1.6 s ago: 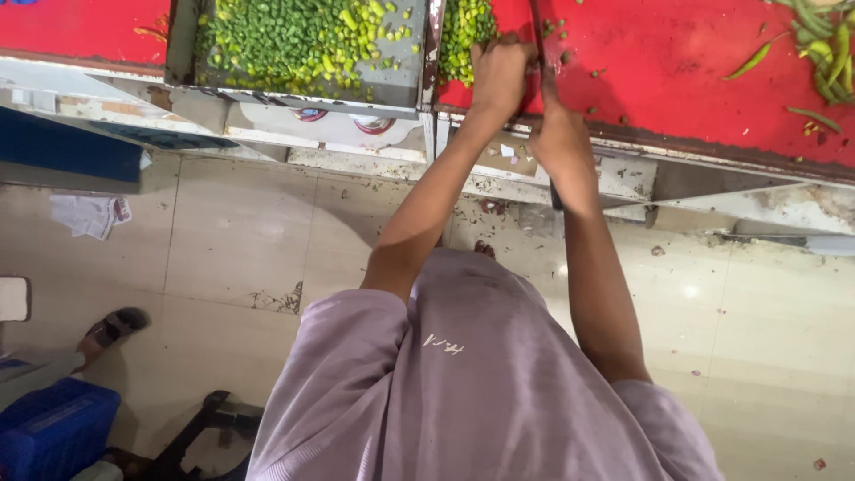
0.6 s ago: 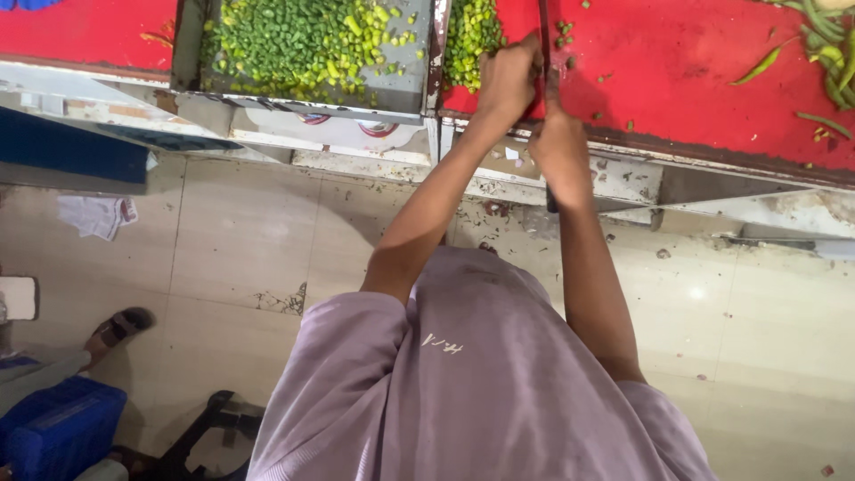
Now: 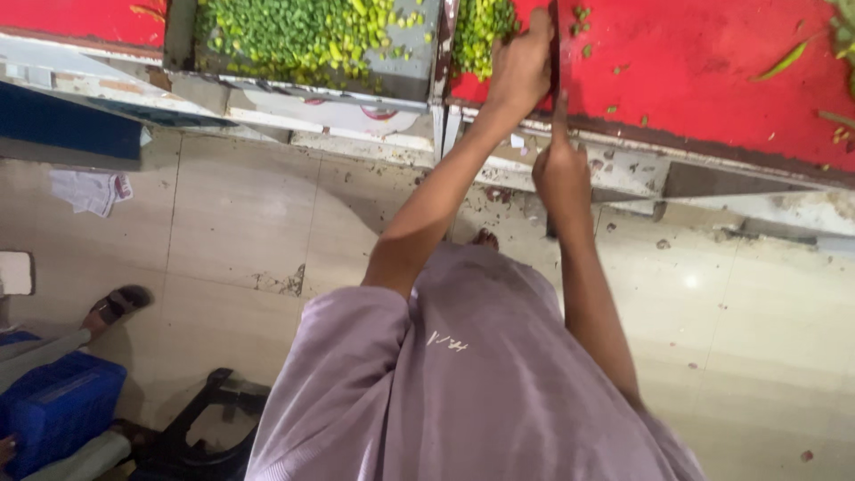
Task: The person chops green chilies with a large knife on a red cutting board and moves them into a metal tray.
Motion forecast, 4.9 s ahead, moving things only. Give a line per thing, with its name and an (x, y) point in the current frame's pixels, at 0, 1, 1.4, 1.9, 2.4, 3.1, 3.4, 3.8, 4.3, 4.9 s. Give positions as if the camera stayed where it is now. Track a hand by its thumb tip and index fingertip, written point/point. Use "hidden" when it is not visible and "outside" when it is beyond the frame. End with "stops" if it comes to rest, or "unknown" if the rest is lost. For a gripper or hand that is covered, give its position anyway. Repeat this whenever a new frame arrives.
large knife: (558, 102) (628, 121) (603, 92) (666, 54) (619, 76) (553, 84) (655, 137) (793, 207) (762, 213) (678, 120)
light green chili: (784, 61) (784, 61) (784, 61) (784, 61) (784, 61) (784, 61) (784, 61) (784, 61) (692, 72) (632, 91)
small heap of chopped chilies: (481, 35) (481, 35) (481, 35) (481, 35) (511, 12) (508, 29) (527, 38) (496, 33) stops
left hand: (537, 56)/(541, 26) (557, 124)/(568, 103) (514, 208)/(520, 192) (574, 135)/(600, 110) (537, 74)/(546, 43) (507, 143)/(516, 120) (531, 118)/(541, 94) (730, 123)/(738, 109) (652, 100)/(674, 77) (614, 89)/(621, 84)
right hand: (550, 159)/(567, 101) (591, 154)/(648, 102) (580, 142)/(617, 78) (658, 110)/(671, 40) (602, 126)/(631, 59) (535, 125)/(564, 65) (633, 181)/(670, 122) (748, 247)/(810, 207) (732, 248)/(786, 207) (659, 168)/(701, 110)

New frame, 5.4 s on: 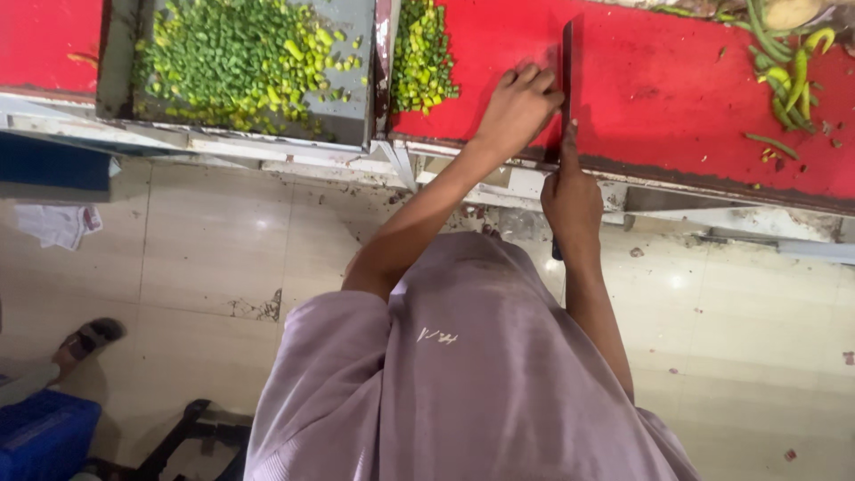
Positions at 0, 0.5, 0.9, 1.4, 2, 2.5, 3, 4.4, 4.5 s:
large knife: (566, 131) (571, 122) (554, 153) (550, 137) (545, 118) (539, 120) (538, 129) (534, 118) (533, 125)
left hand: (552, 112)/(554, 102) (551, 108)/(553, 101) (540, 108)/(544, 101) (530, 112)/(539, 102) (519, 109)/(531, 99) (510, 115)/(525, 102) (522, 112)/(526, 98) (509, 115)/(523, 94) (509, 114)/(519, 96)
right hand: (558, 178)/(579, 122) (562, 169)/(582, 112) (544, 209)/(563, 151) (541, 191)/(559, 131) (540, 159)/(552, 99) (538, 170)/(547, 109) (534, 183)/(544, 122) (531, 160)/(545, 98) (526, 171)/(541, 109)

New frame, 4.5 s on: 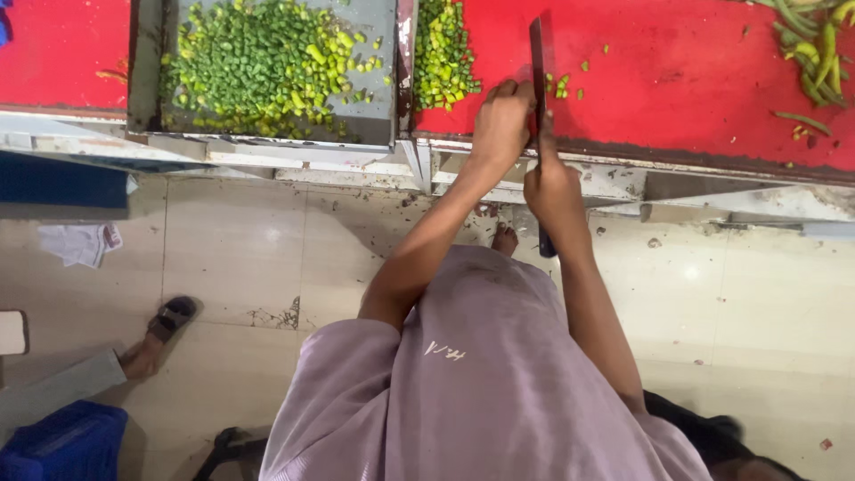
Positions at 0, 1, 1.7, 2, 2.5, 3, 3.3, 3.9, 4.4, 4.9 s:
large knife: (542, 128) (540, 120) (540, 118) (478, 94) (679, 176) (678, 201) (676, 201) (759, 201) (754, 215) (666, 175)
dark green chili: (803, 120) (803, 120) (803, 120) (803, 120) (803, 120) (795, 143) (766, 120) hidden hidden hidden
left hand: (518, 118)/(528, 100) (528, 123)/(531, 104) (418, 246)/(416, 247) (419, 252)/(418, 244) (516, 208)/(503, 210) (794, 133)/(790, 132) (735, 111)/(735, 107) (556, 90)/(564, 75) (563, 96)/(560, 90) (557, 90)/(555, 85)
right hand: (537, 174)/(550, 112) (538, 156)/(545, 100) (527, 157)/(555, 102) (460, 150)/(486, 87) (671, 210)/(692, 165) (652, 232)/(690, 189) (648, 240)/(689, 193) (739, 228)/(784, 178) (758, 260)/(770, 209) (679, 227)/(681, 178)

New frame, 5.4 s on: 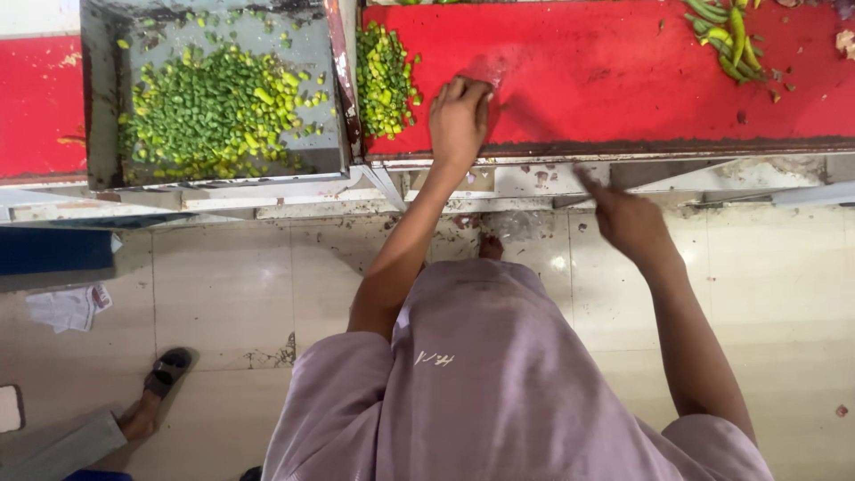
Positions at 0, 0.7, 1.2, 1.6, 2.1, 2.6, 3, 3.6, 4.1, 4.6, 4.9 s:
large knife: (577, 171) (603, 153) (625, 168) (556, 144) (521, 170) (516, 162) (509, 146) (508, 160) (510, 150) (507, 138) (501, 149)
left hand: (486, 100)/(488, 93) (485, 101)/(484, 96) (499, 120)/(503, 112) (490, 122)/(486, 117) (491, 118)/(488, 112) (491, 117)/(492, 112) (484, 115)/(488, 107) (479, 115)/(482, 108) (471, 124)/(480, 114) (472, 121)/(481, 109) (473, 117)/(480, 106)
right hand: (608, 206)/(586, 162) (637, 187)/(609, 145) (629, 210)/(629, 165) (561, 184)/(562, 133) (525, 220)/(531, 160) (521, 215)/(525, 156) (513, 197)/(514, 141) (512, 204)/(513, 148) (515, 199)/(513, 141) (514, 187)/(511, 130) (507, 196)/(505, 139)

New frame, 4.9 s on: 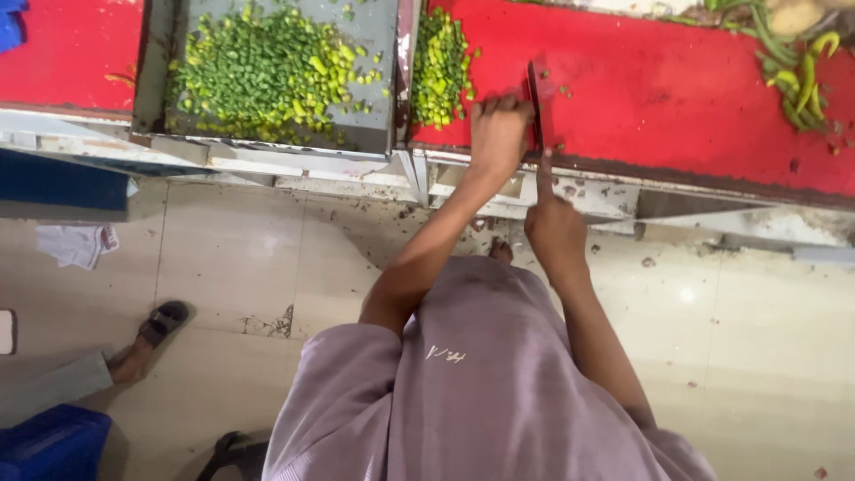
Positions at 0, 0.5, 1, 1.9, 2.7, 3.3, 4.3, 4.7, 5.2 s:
large knife: (545, 158) (540, 160) (540, 144) (537, 157) (534, 136) (528, 137) (501, 127) (592, 138) (705, 161)
long slender green chili: hidden hidden hidden hidden hidden hidden hidden (688, 16) (726, 22)
left hand: (521, 122)/(530, 112) (514, 132)/(524, 116) (523, 129)/(524, 118) (514, 122)/(516, 103) (516, 116)/(515, 95) (519, 123)/(522, 99) (469, 241)/(467, 220) (494, 236)/(494, 219) (753, 45)/(781, 28)
right hand: (542, 206)/(551, 149) (537, 207)/(545, 149) (537, 191)/(544, 135) (532, 202)/(547, 144) (532, 177)/(542, 116) (525, 178)/(539, 125) (487, 163)/(515, 108) (576, 181)/(606, 127) (682, 207)/(721, 155)

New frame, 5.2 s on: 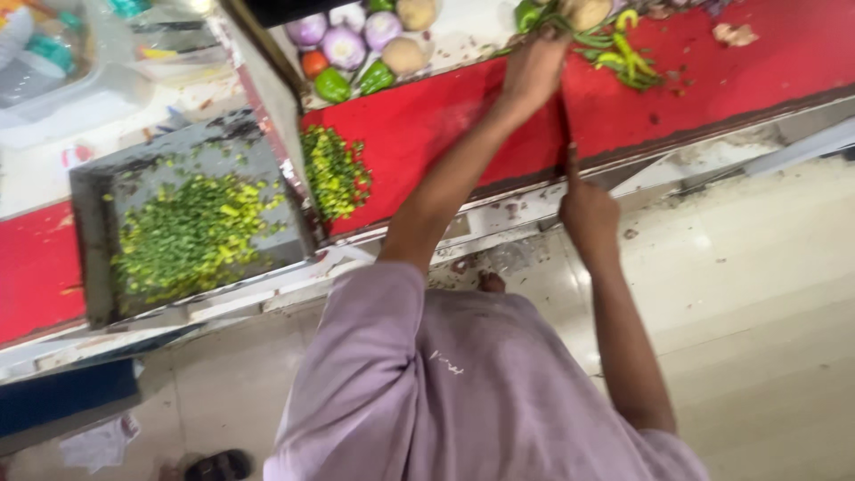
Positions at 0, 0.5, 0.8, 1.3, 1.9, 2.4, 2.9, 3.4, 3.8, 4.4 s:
large knife: (570, 154) (576, 167) (571, 172) (453, 182) (445, 172) (434, 171) (450, 170) (471, 168) (459, 188) (447, 175)
long slender green chili: (521, 48) (537, 48) (449, 160) (421, 164) (425, 161) (423, 162) (413, 160) (418, 160) (422, 160) (428, 160)
left hand: (555, 52)/(568, 32) (545, 51)/(549, 37) (434, 166)/(427, 160) (429, 165)/(426, 157) (425, 165)/(423, 161) (421, 166)/(419, 163) (244, 307)/(222, 292) (196, 400)/(181, 392) (224, 352)/(214, 344) (427, 164)/(423, 154)
right hand: (577, 198)/(579, 144) (576, 214)/(585, 157) (570, 213)/(584, 155) (469, 223)/(455, 166) (461, 206)/(443, 156) (449, 205)/(429, 158) (464, 204)/(447, 159) (483, 204)/(473, 154) (468, 210)/(458, 179) (463, 213)/(444, 166)

